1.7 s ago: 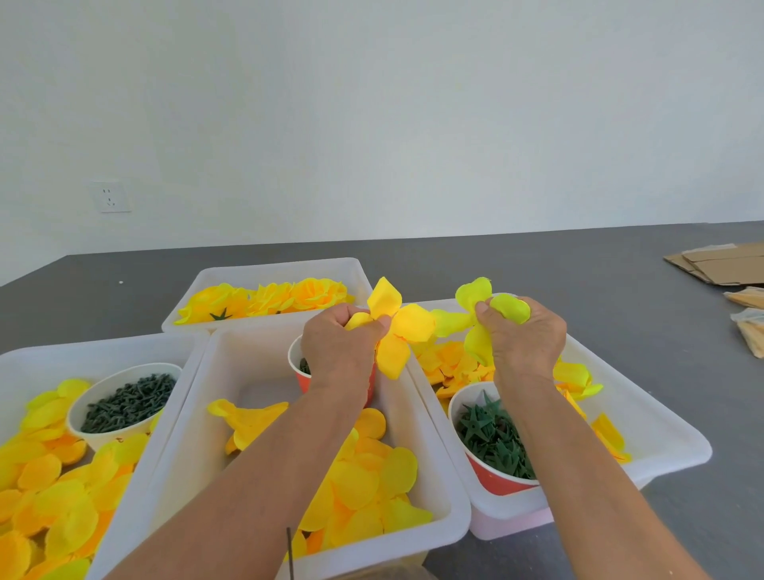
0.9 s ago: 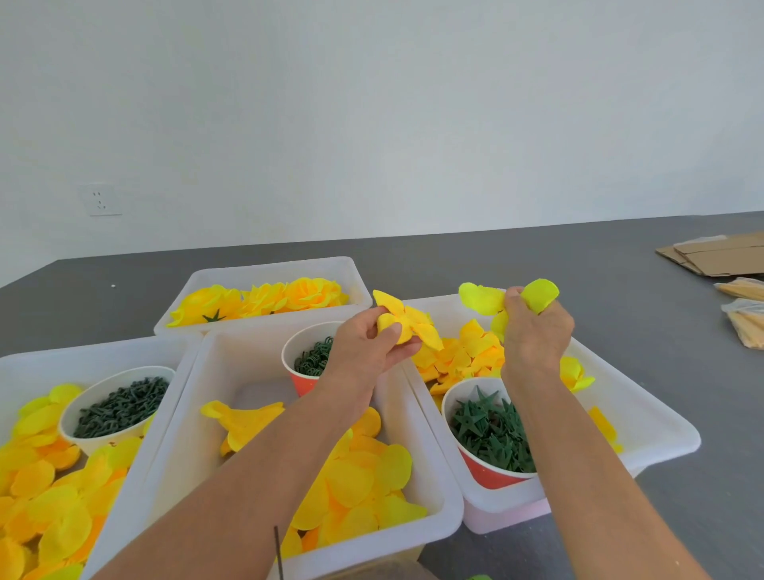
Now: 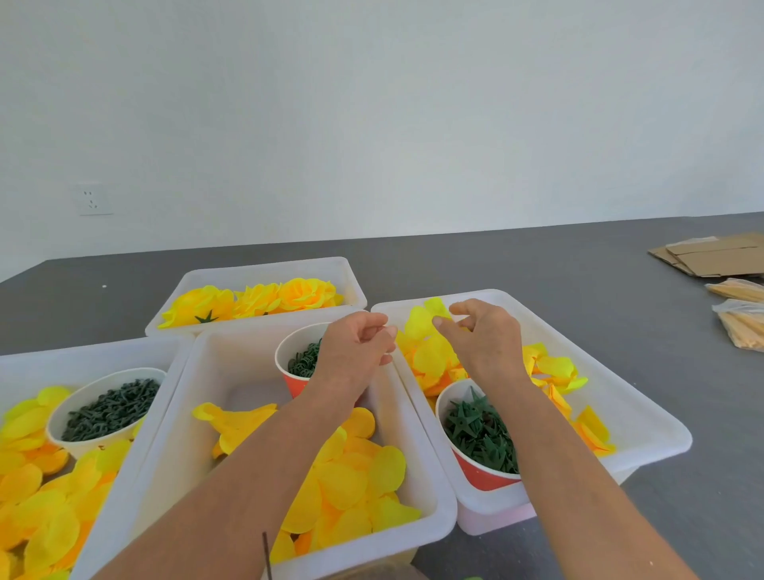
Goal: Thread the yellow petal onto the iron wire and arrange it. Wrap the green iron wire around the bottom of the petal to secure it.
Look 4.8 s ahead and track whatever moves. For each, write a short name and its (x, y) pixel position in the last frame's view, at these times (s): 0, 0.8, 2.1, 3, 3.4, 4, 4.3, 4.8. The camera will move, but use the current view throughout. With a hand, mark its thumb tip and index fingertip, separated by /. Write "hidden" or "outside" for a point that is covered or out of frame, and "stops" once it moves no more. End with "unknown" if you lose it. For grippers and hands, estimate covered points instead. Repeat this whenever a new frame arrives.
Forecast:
small green plastic stem piece: hidden hidden hidden (108, 343) (160, 316) (207, 365) (293, 400) (287, 502)
left hand: (387, 325)/(386, 313) (328, 289)/(344, 294) (55, 432)/(82, 425) (54, 403)/(76, 400) (127, 334)/(135, 323) (208, 369)/(210, 397) (256, 454)/(251, 439) (285, 545)/(282, 549)
right hand: (437, 312)/(448, 306) (441, 299)/(445, 317) (117, 416)/(130, 414) (113, 353)/(104, 350) (167, 339)/(158, 314) (202, 373)/(217, 351) (303, 396)/(299, 378) (300, 490)/(290, 484)

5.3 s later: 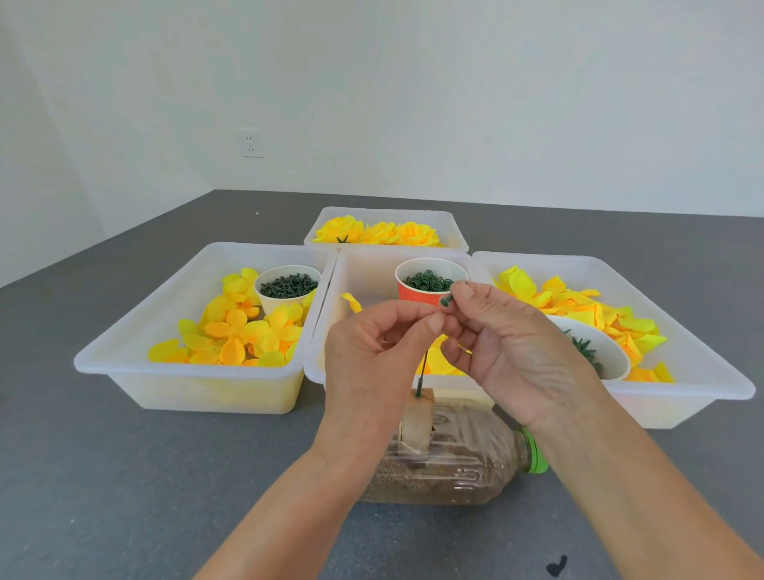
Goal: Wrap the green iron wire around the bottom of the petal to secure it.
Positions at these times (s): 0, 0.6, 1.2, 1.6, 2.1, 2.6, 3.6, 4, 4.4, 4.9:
small green plastic stem piece: (448, 299) (436, 306) (438, 302) (442, 302) (439, 301) (433, 297) (436, 300) (435, 305) (433, 310) (436, 303)
left hand: (444, 317)/(454, 316) (438, 321)/(440, 321) (441, 321)/(446, 325) (442, 320)/(446, 324) (443, 335)/(444, 326) (434, 349)/(431, 328) (437, 344)/(437, 335) (437, 335)/(444, 329) stops
right hand: (453, 293)/(448, 293) (441, 295)/(438, 295) (433, 295)/(431, 291) (437, 294)/(435, 290) (427, 312)/(431, 301) (420, 312)/(430, 310) (419, 307)/(435, 310) (426, 299)/(426, 303) (414, 300)/(429, 310) (428, 306)/(431, 310)

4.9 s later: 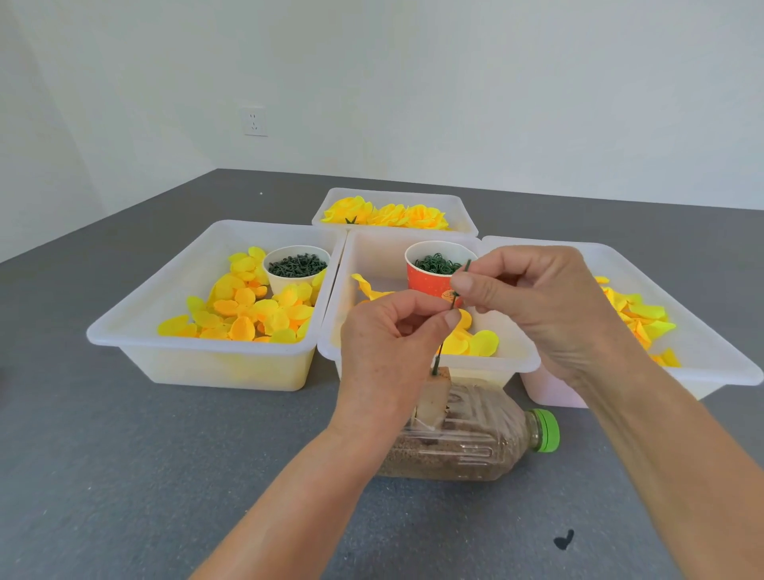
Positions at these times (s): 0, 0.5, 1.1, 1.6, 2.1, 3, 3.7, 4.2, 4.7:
small green plastic stem piece: (461, 279) (463, 268) (468, 265) (470, 271) (462, 270) (454, 284) (459, 253) (440, 242) (370, 235)
left hand: (460, 313)/(466, 310) (458, 309)/(467, 304) (463, 285)/(465, 279) (456, 297)/(461, 298) (456, 300)/(461, 301) (459, 302)/(462, 310) (460, 234)/(461, 233) (428, 209)/(425, 241) (362, 223)/(365, 242)
right hand: (453, 281)/(455, 286) (449, 263)/(461, 284) (459, 264)/(459, 282) (467, 260)/(464, 278) (445, 268)/(457, 279) (438, 290)/(449, 288) (446, 264)/(445, 254) (448, 245)/(429, 253) (368, 249)/(370, 248)

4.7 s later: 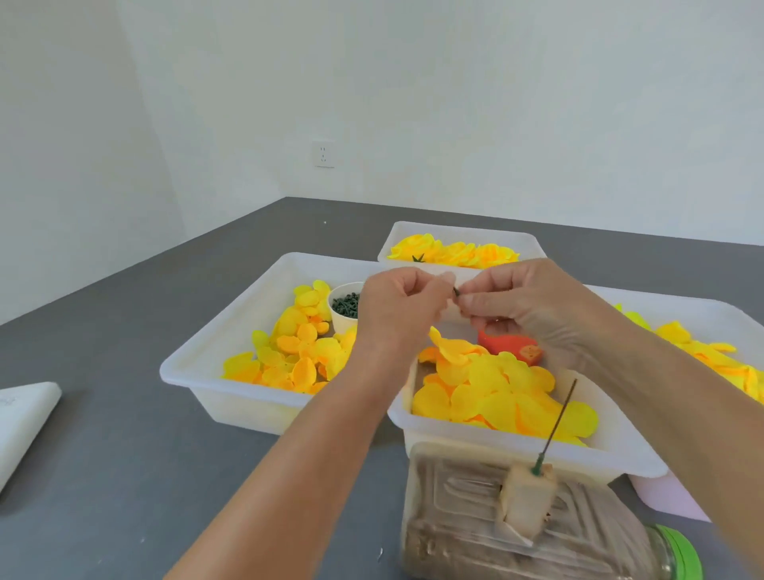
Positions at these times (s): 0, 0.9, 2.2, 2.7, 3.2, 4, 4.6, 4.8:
small green plastic stem piece: hidden hidden (404, 240) (459, 251) (521, 249) (599, 359) (567, 373) (558, 391)
left hand: (446, 275)/(450, 298) (347, 244)/(355, 258) (338, 244)/(350, 258) (459, 245)/(461, 247) (510, 254)/(522, 254) (589, 399)/(602, 397) (585, 403)/(581, 403) (555, 415)/(568, 395)
right hand: (452, 305)/(456, 305) (365, 303)/(359, 301) (397, 247)/(402, 245) (462, 257)/(467, 260) (531, 263)/(527, 247) (625, 374)/(600, 357) (559, 388)/(571, 389) (548, 406)/(566, 405)

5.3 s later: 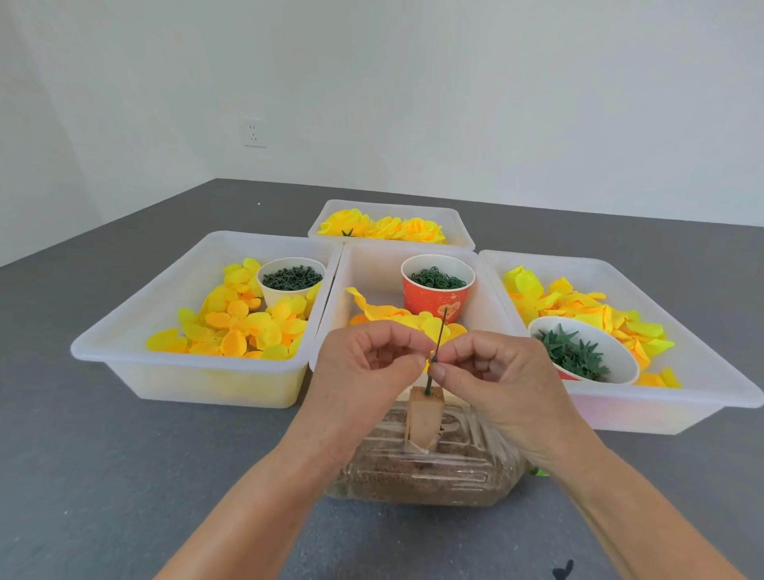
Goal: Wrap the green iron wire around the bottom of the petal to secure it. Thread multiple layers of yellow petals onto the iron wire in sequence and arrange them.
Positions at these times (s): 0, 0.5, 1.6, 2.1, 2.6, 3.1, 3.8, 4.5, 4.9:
yellow four-lobed petal layer: hidden hidden hidden (319, 288) (345, 270) (392, 276) (448, 246) (446, 305) (441, 313)
left hand: (426, 357)/(440, 350) (438, 357)/(442, 360) (278, 313)/(275, 298) (323, 278)/(318, 271) (346, 257)/(353, 249) (379, 267)/(381, 257) (436, 233)/(430, 225) (441, 299)/(435, 285) (436, 304)/(435, 291)
right hand: (423, 376)/(430, 372) (427, 379)/(429, 372) (372, 312)/(367, 305) (346, 298)/(347, 288) (351, 272)/(346, 258) (403, 281)/(395, 267) (455, 251)/(448, 232) (441, 307)/(432, 293) (439, 309)/(429, 295)

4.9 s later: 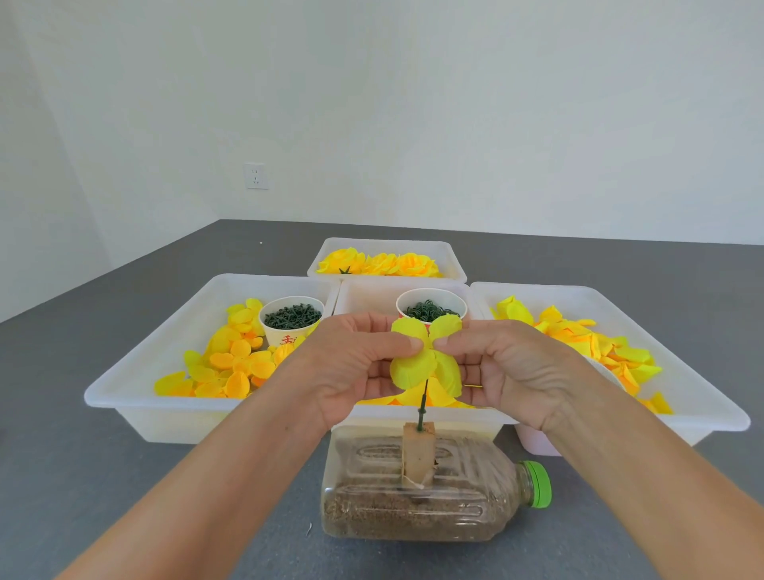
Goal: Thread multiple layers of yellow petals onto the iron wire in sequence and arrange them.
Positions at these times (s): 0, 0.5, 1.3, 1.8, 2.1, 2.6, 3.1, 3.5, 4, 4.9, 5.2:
yellow four-lobed petal layer: (427, 352) (429, 361) (423, 396) (424, 397) (424, 400) (422, 403) (422, 404) (422, 404) (421, 417) stops
left hand: (423, 344)/(421, 332) (428, 361)/(426, 338) (419, 400)/(416, 370) (420, 396)/(418, 373) (419, 400)/(422, 373) (417, 404)/(419, 378) (426, 415)/(415, 379) (421, 393)/(414, 375) (417, 408)/(405, 387) (418, 419)/(419, 411) (414, 394)/(421, 390)
right hand: (426, 349)/(416, 335) (425, 358)/(416, 341) (420, 398)/(411, 383) (421, 400)/(408, 387) (420, 403)/(409, 387) (422, 403)/(412, 387) (421, 407)/(406, 389) (418, 396)/(406, 380) (415, 409)/(416, 382) (412, 419)/(422, 419) (420, 413)/(423, 404)

